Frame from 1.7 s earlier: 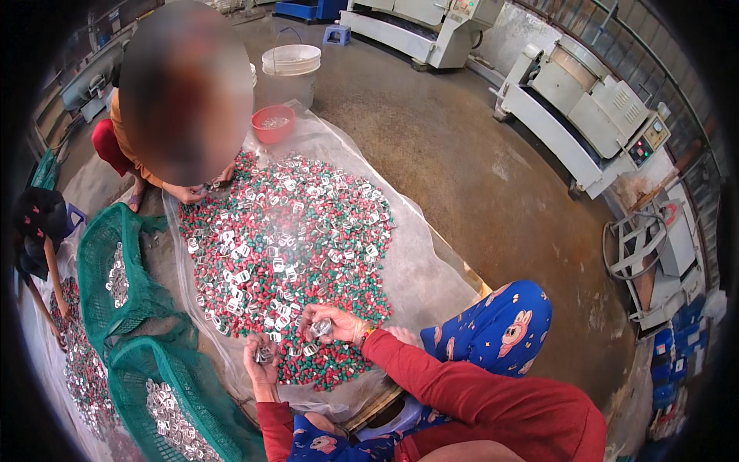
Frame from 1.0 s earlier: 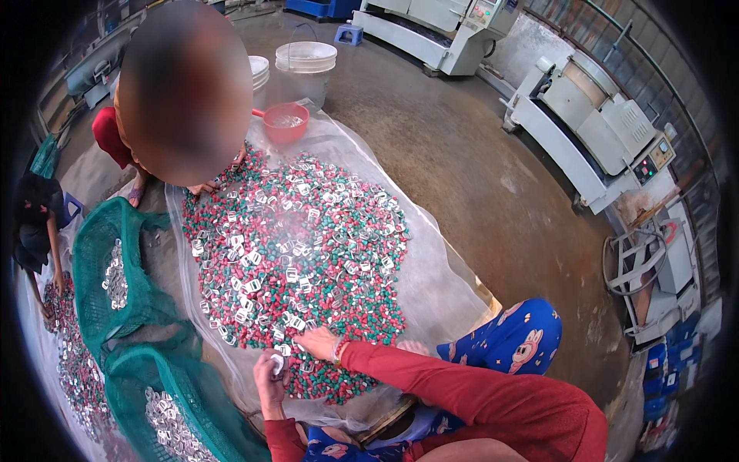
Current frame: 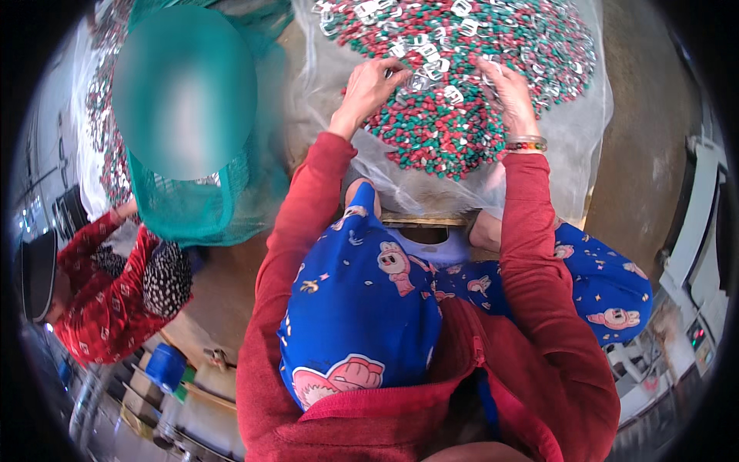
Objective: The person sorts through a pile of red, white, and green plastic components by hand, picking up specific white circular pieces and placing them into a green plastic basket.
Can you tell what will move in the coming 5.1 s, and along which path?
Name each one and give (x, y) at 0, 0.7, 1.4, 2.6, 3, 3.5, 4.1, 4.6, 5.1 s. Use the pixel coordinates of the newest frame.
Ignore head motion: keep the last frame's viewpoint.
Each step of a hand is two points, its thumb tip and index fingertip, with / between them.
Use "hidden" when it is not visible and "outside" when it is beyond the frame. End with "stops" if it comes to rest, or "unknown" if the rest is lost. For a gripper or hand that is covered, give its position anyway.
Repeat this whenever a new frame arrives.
bunch of silver-white buckles: hidden hidden (383, 111) (193, 101) hidden hidden hidden hidden hidden
left hand: (410, 76)/(401, 72) (382, 95)/(375, 81) (369, 82)/(391, 88) (212, 98)/(198, 91) (390, 102)/(386, 84) (380, 92)/(382, 70) (386, 61)/(372, 61) (396, 76)/(382, 65) (375, 50)/(380, 52)
right hand: (481, 63)/(475, 73) (432, 100)/(439, 100) (454, 62)/(419, 68) (423, 88)/(417, 70) (442, 84)/(437, 68) (429, 96)/(424, 87) (426, 92)/(430, 90) (464, 75)/(460, 70) (426, 87)/(435, 90)

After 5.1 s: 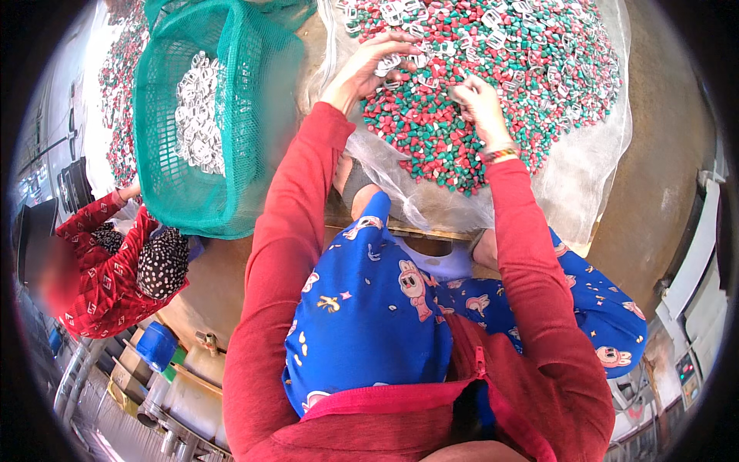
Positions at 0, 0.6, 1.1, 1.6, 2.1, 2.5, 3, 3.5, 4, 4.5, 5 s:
bunch of silver-white buckles: (388, 66) (372, 67) (356, 69) (363, 65) (370, 60) (376, 58) (387, 60) (398, 62) (408, 65) (411, 77) (414, 90)
bunch of silver-white buckles: hidden hidden (462, 90) (472, 84) (484, 76) (484, 87) (483, 99) (494, 95) (505, 90) (479, 92) (455, 95)
left hand: (407, 45)/(411, 47) (419, 67)/(412, 62) (342, 41)/(356, 56) (396, 78)/(376, 69) (411, 79)/(409, 65) (373, 30)/(387, 39) (431, 60)/(415, 54) (434, 75)/(412, 66) (420, 58)/(418, 61) (432, 63)/(421, 56) (417, 83)/(413, 89)
right hand: (455, 90)/(464, 94) (422, 39)/(435, 27) (457, 80)/(466, 88) (434, 98)/(443, 91) (483, 55)/(470, 46) (442, 63)/(443, 53) (479, 76)/(480, 75) (449, 69)/(452, 55) (509, 73)/(494, 70) (487, 45)/(486, 30) (454, 98)/(460, 98)

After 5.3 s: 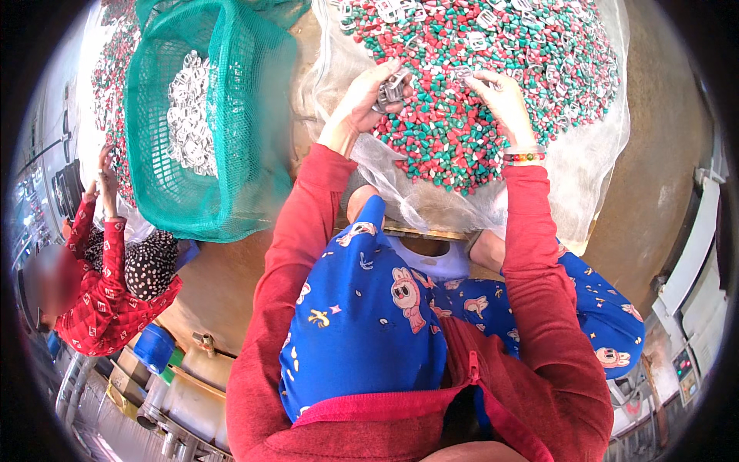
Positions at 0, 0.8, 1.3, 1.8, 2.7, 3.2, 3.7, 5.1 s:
bunch of silver-white buckles: (393, 89) (335, 60) hidden hidden hidden hidden hidden hidden
bunch of silver-white buckles: hidden hidden hidden hidden (482, 93) (506, 102) hidden (512, 119)
left hand: (395, 63)/(402, 75) (291, 48)/(313, 38) (265, 23)/outside (426, 81)/(428, 60) (404, 85)/(402, 67) (438, 96)/(430, 91) (465, 118)/(459, 102) (407, 40)/(419, 31)
right hand: (469, 79)/(470, 77) (465, 45)/(453, 25) (419, 19)/outside (450, 86)/(447, 67) (486, 88)/(483, 85) (519, 97)/(515, 87) (509, 102)/(508, 94) (519, 92)/(512, 86)

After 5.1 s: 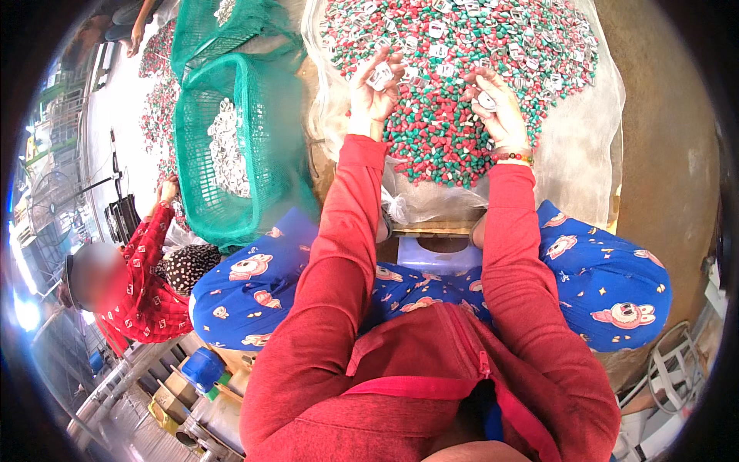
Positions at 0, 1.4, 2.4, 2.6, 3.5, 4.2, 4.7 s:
bunch of silver-white buckles: (380, 76) (361, 82) (416, 109) (397, 97) hidden hidden hidden
bunch of silver-white buckles: (486, 102) (452, 66) hidden hidden hidden hidden hidden
left hand: (375, 59)/(384, 50) (351, 68)/(362, 56) (389, 89)/(403, 83) (382, 87)/(397, 76) (370, 69)/(364, 61) (424, 79)/(413, 69) (397, 86)/(392, 77)
right hand: (483, 75)/(477, 72) (448, 47)/(433, 44) (401, 85)/(404, 82) (393, 97)/(386, 85) (458, 105)/(454, 85) (461, 85)/(472, 86) (439, 60)/(441, 53)

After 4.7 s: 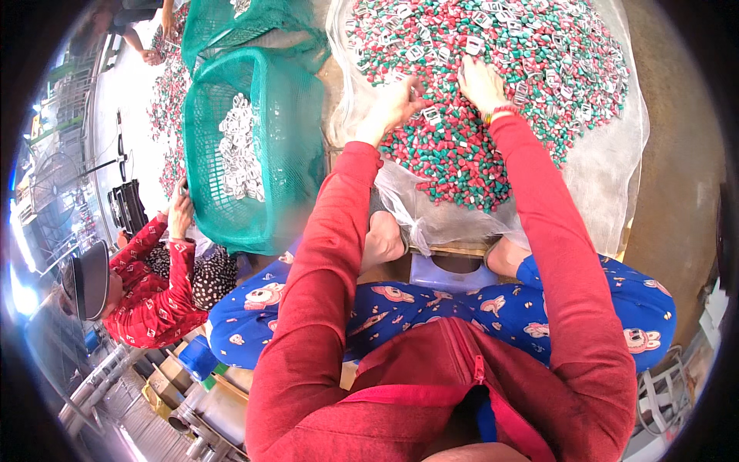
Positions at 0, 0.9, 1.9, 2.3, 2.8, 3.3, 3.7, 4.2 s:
left hand: (420, 99)/(415, 88) (412, 106)/(401, 105) (413, 81)/(417, 81) (436, 85)/(413, 71) (426, 84)/(427, 90) (484, 122)/(483, 97) (503, 81)/(494, 72) (450, 15)/(446, 3)
right hand: (465, 74)/(467, 66) (558, 101)/(555, 89) (476, 109)/(486, 107) (501, 102)/(504, 119) (504, 98)/(493, 107) (495, 115)/(476, 113) (513, 69)/(510, 71) outside

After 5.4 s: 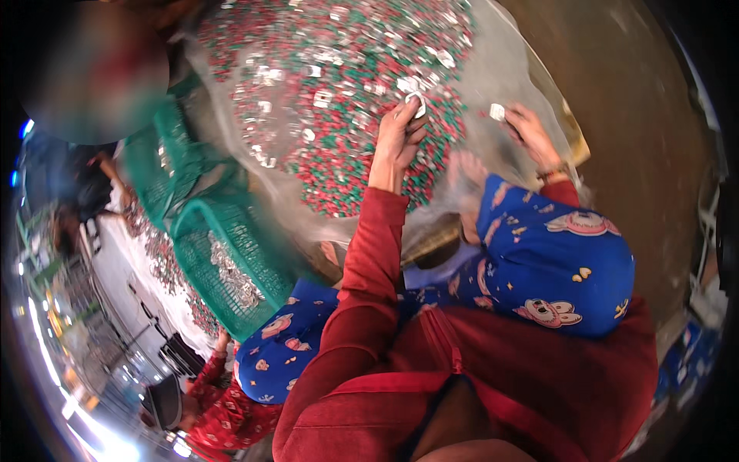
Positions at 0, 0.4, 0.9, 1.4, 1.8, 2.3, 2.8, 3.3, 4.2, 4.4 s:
bunch of silver-white buckles: (415, 105) (481, 136) hidden hidden hidden hidden (331, 173) (356, 176) hidden hidden
silver-white buckle: (498, 112) (495, 137) (492, 134) (490, 133) (499, 128) (446, 127) (376, 130) hidden hidden hidden
left hand: (410, 107)/(411, 108) (487, 135)/(484, 140) (483, 136)/(476, 137) (490, 138)/(482, 133) (482, 130)/(479, 125) (361, 156)/(351, 155) (313, 165)/(321, 167) (328, 170)/(337, 154) (373, 137)/(371, 124) (364, 159)/(361, 155)
right hand: (504, 115)/(499, 114) (497, 137)/(498, 137) (493, 137)/(493, 135) (488, 137)/(490, 134) (505, 132)/(503, 122) (386, 152)/(385, 144) (375, 122)/(373, 122) (338, 166)/(332, 163) (392, 126)/(371, 110) (393, 149)/(374, 142)

